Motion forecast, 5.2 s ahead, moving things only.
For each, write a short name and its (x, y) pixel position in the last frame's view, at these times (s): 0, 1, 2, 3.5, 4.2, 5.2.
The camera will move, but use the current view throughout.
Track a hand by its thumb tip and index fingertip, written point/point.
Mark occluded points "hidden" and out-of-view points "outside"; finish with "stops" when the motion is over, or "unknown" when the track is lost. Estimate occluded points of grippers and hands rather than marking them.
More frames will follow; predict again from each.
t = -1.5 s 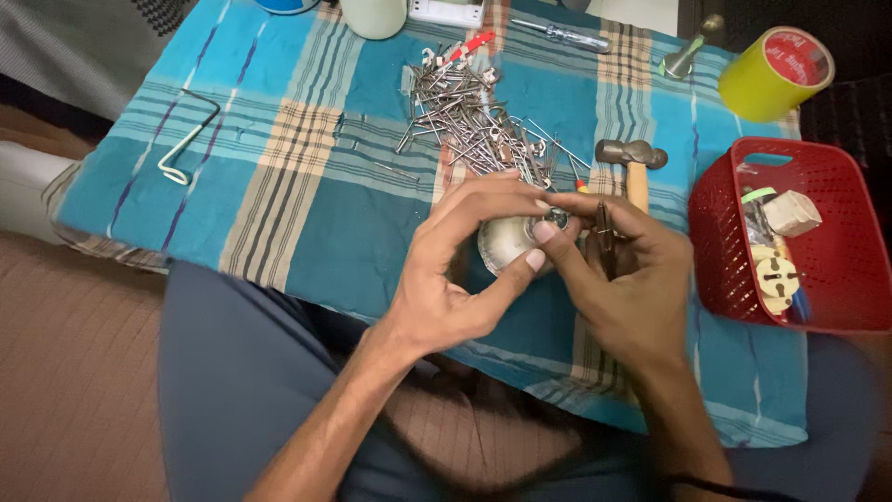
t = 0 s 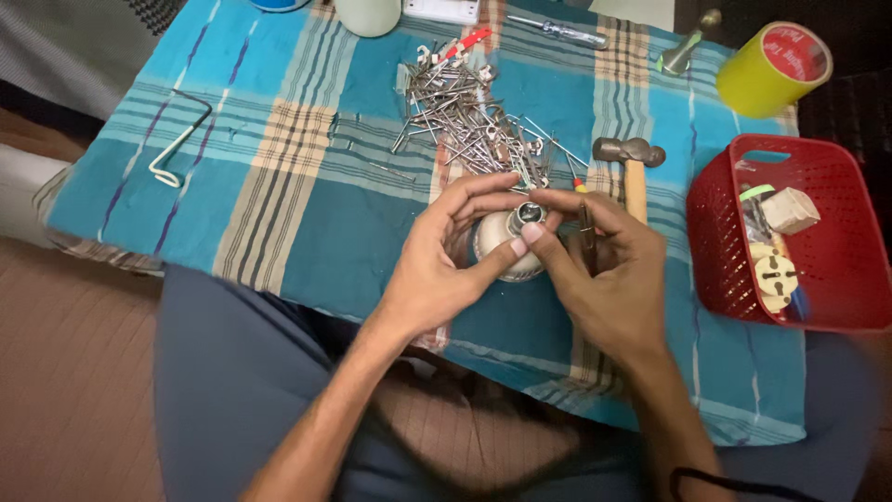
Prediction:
cream ribbed LED bulb housing: (510, 244) (520, 248) (516, 248) (470, 192) (465, 187) (465, 174)
metal tweezers with blue end: (587, 231) (597, 219) (596, 222) (571, 240) (538, 239) (577, 236)
left hand: (524, 246)/(515, 177) (513, 220)/(512, 174) (509, 206)/(512, 174) (433, 165)/(424, 156) (429, 169)/(402, 173) (421, 168)/(396, 169)
right hand: (530, 231)/(536, 192) (544, 207)/(537, 198) (537, 212)/(536, 197) (470, 236)/(536, 181) (447, 244)/(523, 154) (471, 237)/(546, 168)

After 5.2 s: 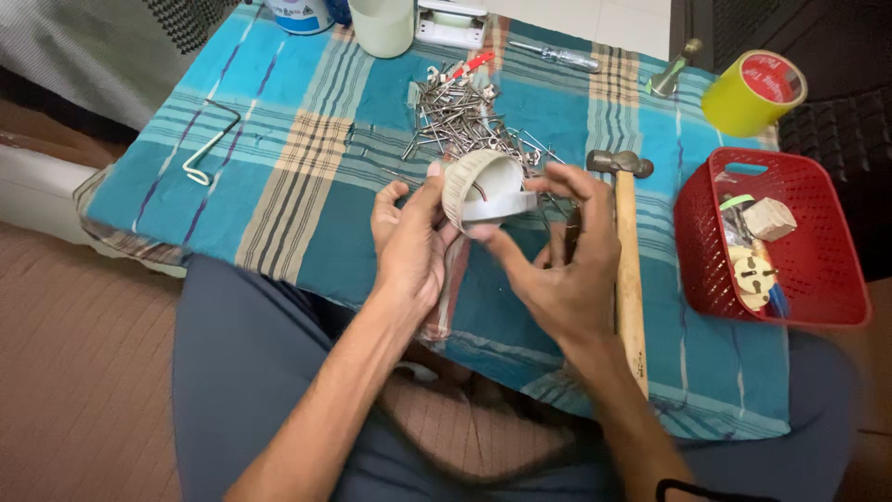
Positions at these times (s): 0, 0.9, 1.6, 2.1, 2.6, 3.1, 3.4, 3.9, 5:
cream ribbed LED bulb housing: (471, 184) (464, 190) (465, 196) (458, 195) (468, 188) (485, 198) (480, 208) (472, 212) (478, 224)
round white plastic disc: (499, 206) (520, 202) (503, 210) (503, 209) (509, 204) (533, 210) (520, 208) (514, 207) (514, 238)
cream square LED board: hidden (516, 208) (501, 214) (501, 215) (508, 207) (532, 210) (519, 208) (515, 208) (513, 237)
metal tweezers with blue end: (571, 233) (566, 259) (545, 265) (595, 239) (570, 241) (591, 225) (584, 232) (582, 258) (553, 260)
left hand: (432, 177)/(409, 180) (431, 168)/(432, 169) (433, 175)/(455, 168) (425, 175)/(451, 166) (433, 178)/(439, 171) (459, 183)/(467, 174) (484, 234)/(448, 130) (503, 224)/(504, 164) (501, 242)/(501, 192)
right hand: (477, 235)/(543, 173) (548, 207)/(533, 207) (531, 221)/(517, 206) (528, 223)/(546, 203) (487, 240)/(534, 180) (508, 237)/(560, 178) (514, 228)/(537, 208) (524, 229)/(526, 222) (545, 263)/(547, 245)

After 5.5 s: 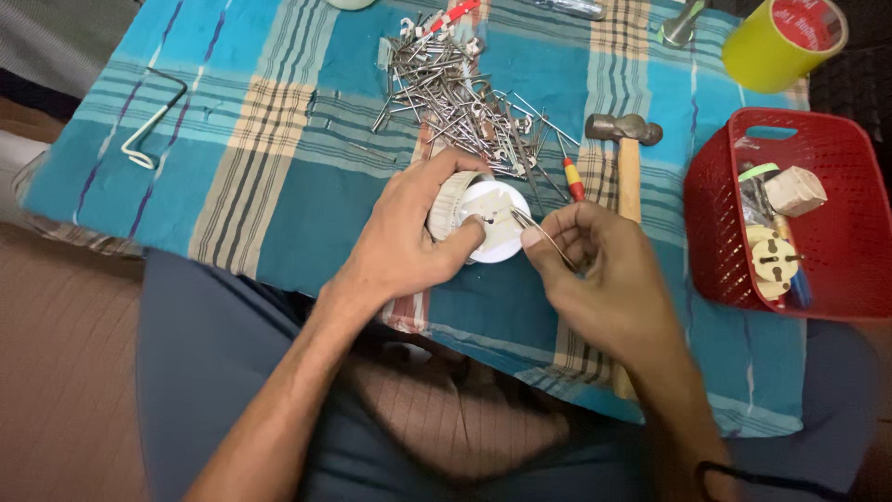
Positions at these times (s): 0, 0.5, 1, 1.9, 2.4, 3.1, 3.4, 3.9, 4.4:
cream square LED board: (489, 219) (492, 220) (490, 223) (492, 205) (493, 200) (492, 200) (493, 199) (483, 206) (484, 203)
metal tweezers with blue end: (545, 240) (544, 245) (542, 246) (530, 233) (531, 236) (532, 231) (528, 238) (523, 239) (509, 237)
left hand: (476, 224)/(483, 173) (489, 237)/(483, 178) (486, 237)/(486, 181) (489, 218)/(469, 163) (488, 212)/(471, 165) (485, 215)/(471, 166) (485, 202)/(470, 168) (463, 191)/(474, 164) (467, 184)/(477, 159)
right hand: (523, 240)/(537, 241) (520, 243)/(531, 240) (520, 247)/(532, 238) (516, 227)/(526, 217) (509, 222)/(513, 201) (517, 226)/(522, 208) (512, 228)/(520, 205) (507, 234)/(513, 217) (499, 235)/(513, 240)

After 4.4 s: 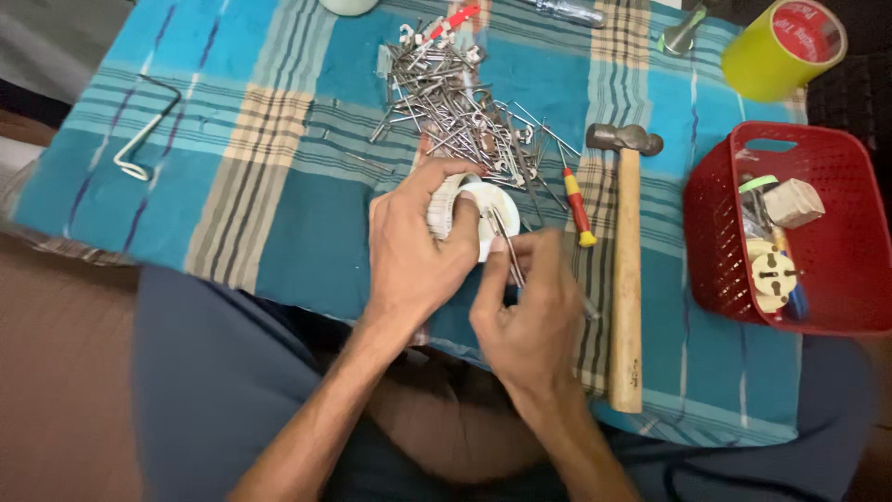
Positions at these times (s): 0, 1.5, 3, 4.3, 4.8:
cream square LED board: (484, 213) (487, 216) (488, 208) (492, 192) (486, 204)
metal tweezers with blue end: (507, 247) (553, 239) (515, 230) (559, 194) (541, 147)
left hand: (467, 195)/(476, 170) (466, 193)/(470, 171) (467, 198)/(466, 172) (484, 197)/(469, 165) (496, 220)/(472, 169)
right hand: (498, 244)/(512, 249) (527, 234)/(530, 225) (497, 231)/(511, 235) (520, 208)/(528, 211) (522, 192)/(538, 195)

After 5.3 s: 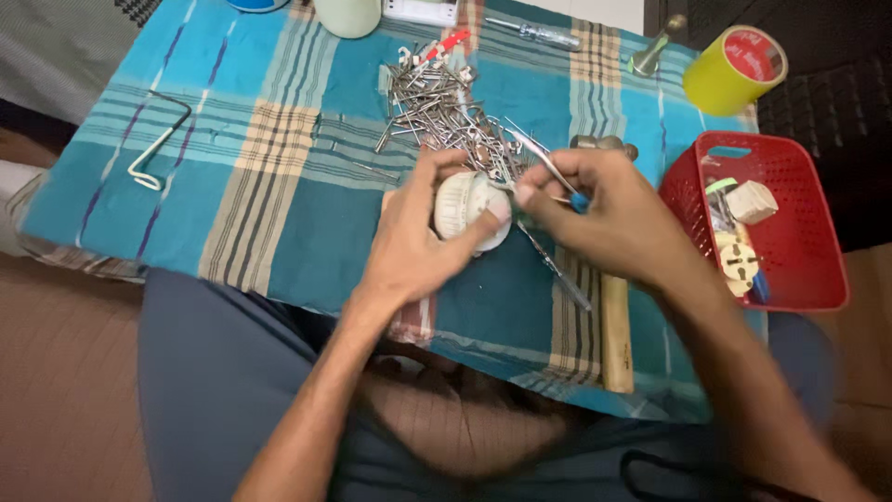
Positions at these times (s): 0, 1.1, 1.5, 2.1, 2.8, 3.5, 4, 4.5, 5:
cream ribbed LED bulb housing: (456, 206) (455, 210) (463, 214) (459, 210) (443, 193) stops
metal tweezers with blue end: (551, 170) (526, 252) (541, 246) (541, 230) (600, 175) (597, 187) (594, 196) stops
clear blue tester screwdriver: (559, 273) (559, 273) (559, 273) (559, 273) (559, 273) (559, 273) (540, 249) (532, 251) (515, 245)
left hand: (494, 216)/(463, 158) (466, 187)/(465, 171) (489, 227)/(467, 175) (482, 205)/(472, 172) (463, 199)/(469, 157) stops
right hand: (523, 201)/(528, 208) (490, 245)/(495, 239) (501, 233)/(502, 234) (505, 223)/(501, 229) (612, 180)/(623, 162) (548, 198)/(556, 191) (540, 251)/(550, 242) (509, 226)/(511, 220) (492, 216)/(502, 191)

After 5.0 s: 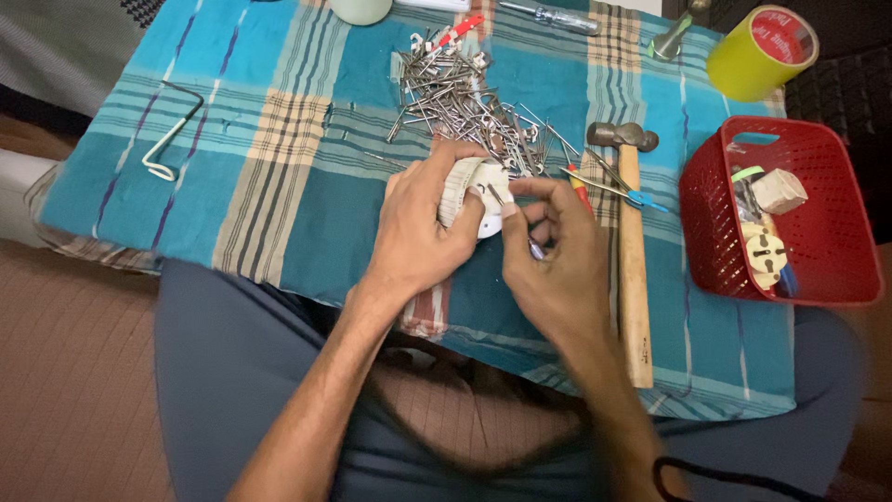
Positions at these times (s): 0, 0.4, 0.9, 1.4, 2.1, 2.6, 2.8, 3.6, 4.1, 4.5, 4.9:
cream square LED board: (489, 188) (491, 188) (495, 188) (499, 188) (494, 190) (493, 188) (495, 187) (502, 195) (504, 192) (545, 188) (535, 201)
clear blue tester screwdriver: (527, 237) (523, 225) (520, 233) (536, 244) (523, 236) (522, 224) (524, 226) (539, 220) (558, 222) (581, 206) (610, 201)
left hand: (474, 196)/(482, 156) (473, 198)/(482, 158) (480, 205)/(482, 157) (480, 199)/(488, 159) (480, 206)/(482, 157) (481, 207)/(484, 157) (482, 206)/(483, 157) (483, 210)/(486, 161) (489, 207)/(487, 157) (489, 178)/(484, 150) (464, 166)/(474, 147)
right hand: (504, 210)/(515, 185) (499, 204)/(505, 169) (499, 202)/(513, 174) (511, 206)/(512, 181) (501, 216)/(509, 207) (502, 210)/(507, 169) (497, 203)/(509, 169) (513, 194)/(520, 177) (507, 196)/(515, 172) (559, 194)/(552, 188) (557, 198)/(566, 177)

